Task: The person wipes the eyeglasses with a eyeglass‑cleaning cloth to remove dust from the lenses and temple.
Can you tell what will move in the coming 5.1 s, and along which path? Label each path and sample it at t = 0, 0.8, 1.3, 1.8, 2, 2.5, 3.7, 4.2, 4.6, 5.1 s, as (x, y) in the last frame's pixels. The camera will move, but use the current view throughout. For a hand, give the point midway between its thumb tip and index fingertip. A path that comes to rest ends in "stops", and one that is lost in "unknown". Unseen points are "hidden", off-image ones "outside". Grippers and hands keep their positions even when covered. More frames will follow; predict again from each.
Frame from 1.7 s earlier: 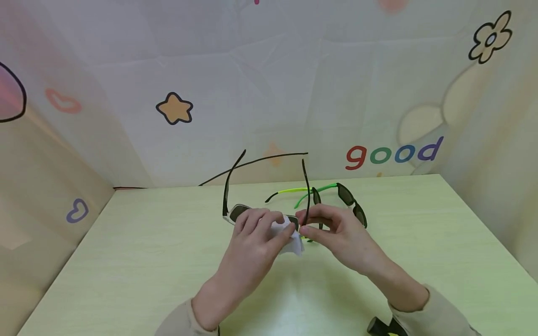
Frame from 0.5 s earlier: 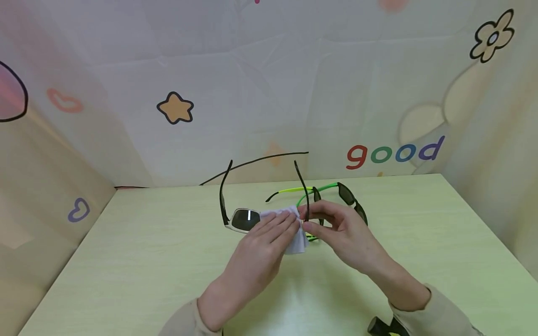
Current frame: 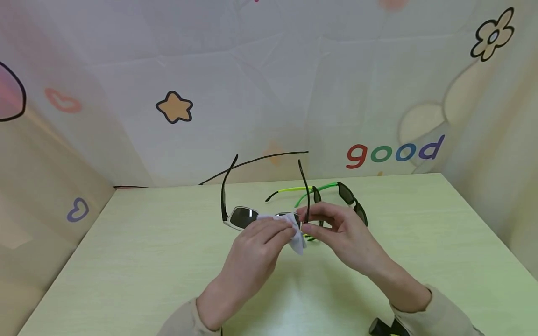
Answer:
silver-framed sunglasses with black temples: (265, 217) (263, 216) (262, 215) (264, 213) (264, 211) (262, 213) (280, 206) (276, 211) (275, 214) (275, 217)
white cleaning cloth: (292, 231) (290, 225) (288, 223) (290, 228) (289, 227) (287, 222) (266, 215) (264, 215) (264, 216) (266, 223)
left hand: (290, 229) (288, 225) (287, 223) (284, 224) (285, 224) (287, 222) (274, 221) (264, 218) (260, 218) (261, 224)
right hand: (300, 220) (299, 217) (299, 216) (298, 215) (298, 215) (298, 215) (309, 206) (306, 210) stops

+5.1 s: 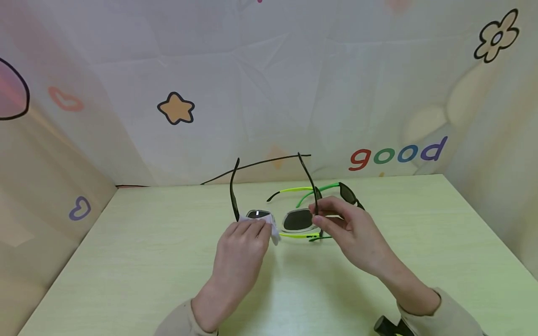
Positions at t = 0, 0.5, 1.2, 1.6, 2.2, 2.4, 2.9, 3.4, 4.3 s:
silver-framed sunglasses with black temples: (278, 219) (282, 220) (283, 222) (286, 223) (289, 224) (291, 225) (301, 232) (317, 236) (324, 234)
white cleaning cloth: (269, 225) (270, 226) (273, 226) (276, 229) (279, 228) (282, 229) (294, 241) (305, 260) (307, 267)
left hand: (264, 226) (265, 226) (268, 224) (271, 228) (273, 227) (275, 228) (286, 237) (293, 250) (293, 254)
right hand: (310, 214) (311, 210) (312, 212) (315, 211) (319, 212) (320, 211) (321, 203) (324, 195) (326, 191)

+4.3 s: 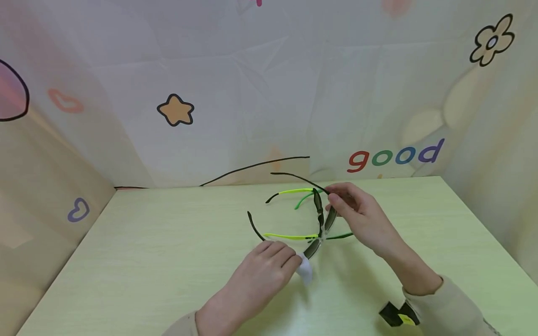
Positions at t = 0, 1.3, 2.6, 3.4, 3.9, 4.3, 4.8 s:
silver-framed sunglasses with black temples: (323, 235) (314, 219) (324, 224) (333, 221) (332, 221) (326, 222) (320, 224)
white cleaning cloth: (305, 268) (308, 259) (295, 267) (282, 259) (285, 263) (293, 268) (306, 271)
left hand: (292, 255) (297, 250) (284, 255) (278, 251) (280, 252) (287, 255) (299, 260)
right hand: (325, 192) (308, 209) (316, 209) (325, 206) (324, 206) (319, 208) (314, 209)

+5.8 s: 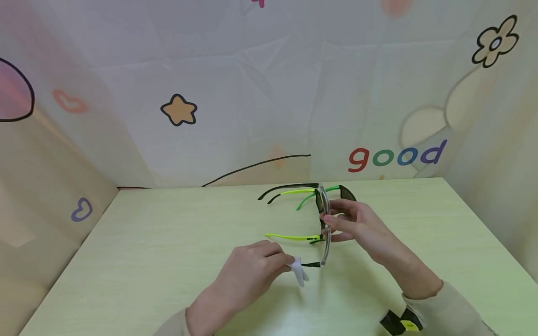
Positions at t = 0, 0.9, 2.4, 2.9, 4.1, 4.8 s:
silver-framed sunglasses with black temples: (327, 224) (333, 223) (323, 226) (330, 226) (332, 244) (320, 254)
white cleaning cloth: (299, 271) (285, 267) (298, 271) (284, 268) (258, 236) (259, 234)
left hand: (293, 260) (280, 256) (292, 260) (278, 257) (257, 228) (260, 225)
right hand: (321, 209) (326, 206) (317, 211) (323, 211) (322, 228) (310, 234)

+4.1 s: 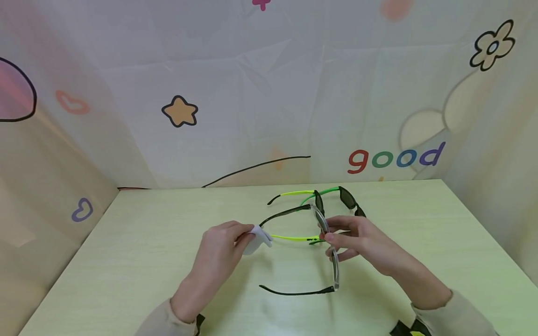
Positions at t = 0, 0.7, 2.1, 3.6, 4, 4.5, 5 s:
silver-framed sunglasses with black temples: (331, 245) (320, 254) (305, 268) (316, 258) (310, 263) (305, 267) (313, 261)
white cleaning cloth: (258, 237) (259, 235) (279, 236) (260, 237) (272, 235) (280, 236) (269, 237)
left hand: (257, 228) (260, 225) (277, 229) (261, 229) (271, 229) (278, 230) (269, 230)
right hand: (321, 229) (309, 235) (297, 248) (306, 239) (299, 244) (296, 249) (303, 242)

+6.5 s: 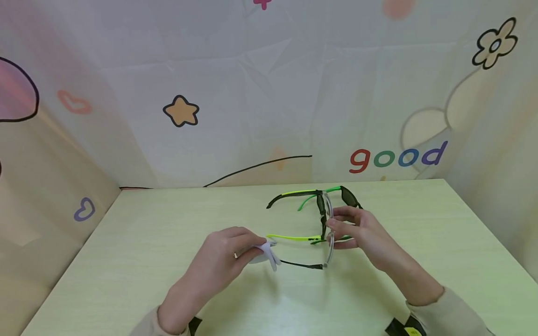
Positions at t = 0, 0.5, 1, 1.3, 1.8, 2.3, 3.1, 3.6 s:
silver-framed sunglasses with black temples: (330, 227) (330, 226) (323, 227) (319, 229) (317, 234) (297, 225) (267, 215) (264, 216)
white cleaning cloth: (267, 254) (281, 267) (291, 270) (299, 275) (300, 278) (282, 264) (253, 243) (247, 245)
left hand: (266, 244) (277, 255) (288, 260) (294, 264) (295, 267) (279, 254) (254, 234) (251, 235)
right hand: (326, 214) (324, 213) (319, 215) (315, 219) (313, 223) (315, 224) (314, 241) (314, 243)

